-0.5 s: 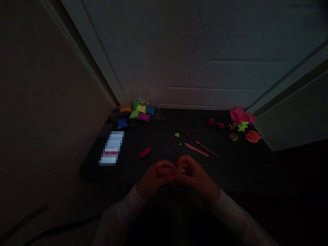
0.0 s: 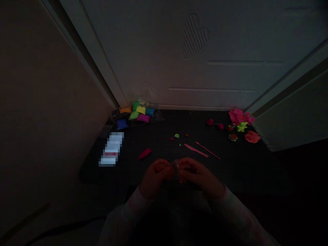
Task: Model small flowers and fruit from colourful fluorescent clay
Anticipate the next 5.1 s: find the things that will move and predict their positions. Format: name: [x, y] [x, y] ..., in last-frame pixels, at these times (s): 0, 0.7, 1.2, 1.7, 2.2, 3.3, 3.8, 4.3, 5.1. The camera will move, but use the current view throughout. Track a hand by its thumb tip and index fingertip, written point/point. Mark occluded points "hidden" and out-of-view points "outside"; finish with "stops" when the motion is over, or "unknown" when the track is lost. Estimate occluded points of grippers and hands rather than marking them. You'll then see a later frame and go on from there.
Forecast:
clear bag of red-orange clay: [174, 172] [175, 172] [175, 175] [175, 176] [175, 172] [174, 176] [174, 176] [174, 178] [141, 114]
left hand: [172, 168]/[169, 166] [171, 168]/[173, 166] [173, 169]/[175, 169] [173, 172]/[175, 172] [169, 169]/[170, 168] [171, 173]/[172, 173] [171, 173]/[173, 174] [168, 170]/[167, 172] [132, 110]/[133, 111]
right hand: [178, 173]/[175, 167] [181, 170]/[178, 173] [180, 172]/[177, 171] [177, 173]/[175, 173] [183, 169]/[180, 169] [176, 173]/[175, 176] [175, 173]/[174, 176] [178, 171]/[175, 171] [174, 175]/[172, 168]

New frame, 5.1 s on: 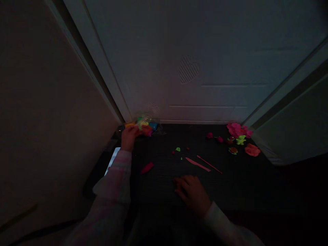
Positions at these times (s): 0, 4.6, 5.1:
clear bag of red-orange clay: [146, 129] [157, 131] [157, 131]
left hand: [138, 126]/[138, 127] [158, 170]/[178, 152] [148, 166]/[157, 155]
right hand: [177, 191]/[174, 183] [191, 159]/[181, 148] [173, 185]/[174, 184]

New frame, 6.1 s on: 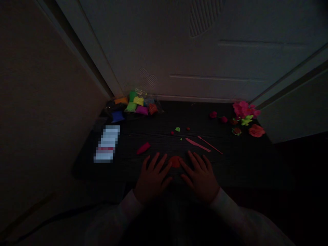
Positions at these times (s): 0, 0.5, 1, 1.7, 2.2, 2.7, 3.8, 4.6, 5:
left hand: [171, 178]/[173, 165] [175, 172]/[179, 158] [171, 168]/[175, 153] [170, 177]/[175, 160] [166, 180]/[170, 163] [173, 176]/[175, 160] [172, 176]/[174, 156] [170, 177]/[171, 161] [167, 173]/[170, 162]
right hand: [182, 175]/[179, 160] [180, 181]/[175, 165] [179, 180]/[174, 162] [179, 173]/[176, 157] [182, 168]/[179, 154] [181, 173]/[179, 157] [186, 186]/[177, 174] [181, 172]/[177, 158] [175, 176]/[169, 163]

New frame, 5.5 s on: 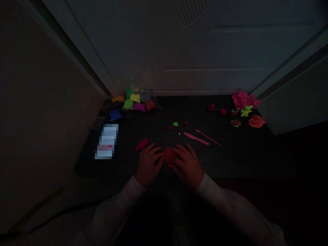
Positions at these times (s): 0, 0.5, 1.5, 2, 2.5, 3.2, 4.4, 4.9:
red-orange clay lump: [170, 156] [172, 156] [179, 157] [176, 159] [176, 159] [173, 159] hidden hidden
left hand: [163, 157]/[165, 154] [168, 155]/[167, 147] [175, 157]/[170, 149] [171, 155]/[173, 152] [172, 156]/[174, 153] [169, 149]/[170, 147] [171, 150]/[180, 148] [167, 139]/[175, 136]
right hand: [170, 165]/[169, 163] [177, 156]/[177, 144] [186, 153]/[184, 150] [181, 156]/[180, 153] [179, 156]/[176, 154] [178, 152]/[176, 150] [163, 164]/[161, 144] [163, 156]/[161, 136]

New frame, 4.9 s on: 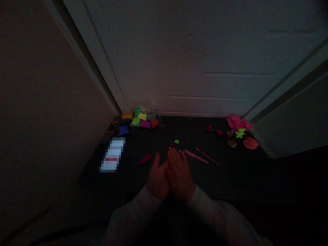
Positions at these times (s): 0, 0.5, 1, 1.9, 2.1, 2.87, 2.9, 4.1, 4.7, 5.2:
clear bag of red-orange clay: [154, 122] [154, 122] [154, 122] [154, 122] [146, 115] [171, 183] [171, 182] [174, 187] [175, 179] [175, 179]
left hand: [171, 154]/[178, 152] [159, 150]/[173, 146] [152, 138]/[152, 133] unknown
right hand: [167, 170]/[166, 152] [174, 165]/[168, 153] [186, 141]/[186, 138] [202, 146]/[201, 144] [200, 151]/[204, 144] [176, 170]/[173, 174] [177, 169]/[173, 174] [173, 184]/[176, 189] [176, 177]/[178, 178] [177, 179]/[179, 179]

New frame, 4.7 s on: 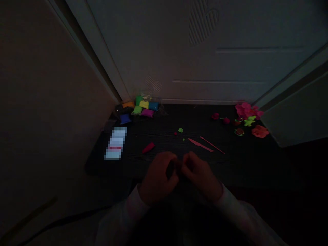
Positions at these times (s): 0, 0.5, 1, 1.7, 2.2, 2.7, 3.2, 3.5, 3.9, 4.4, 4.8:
clear bag of red-orange clay: [179, 167] [178, 167] [179, 169] [181, 166] [179, 167] [183, 188] [186, 211] [186, 219] [182, 226] outside [181, 207]
left hand: [175, 171]/[177, 160] [186, 180]/[180, 158] [184, 176]/[182, 160] [185, 174]/[181, 158] [183, 173]/[180, 158] [175, 169]/[177, 171] [183, 191]/[179, 193] [181, 190]/[179, 193] [186, 201]/[181, 202] outside [186, 200]/[184, 194]
right hand: [180, 165]/[182, 166] [181, 167]/[183, 167] [189, 176]/[182, 176] [183, 165]/[187, 159] [183, 173]/[178, 166] [185, 174]/[180, 172] [188, 204]/[179, 204] [187, 210]/[178, 214] [190, 222]/[187, 230] outside [187, 202]/[188, 194]

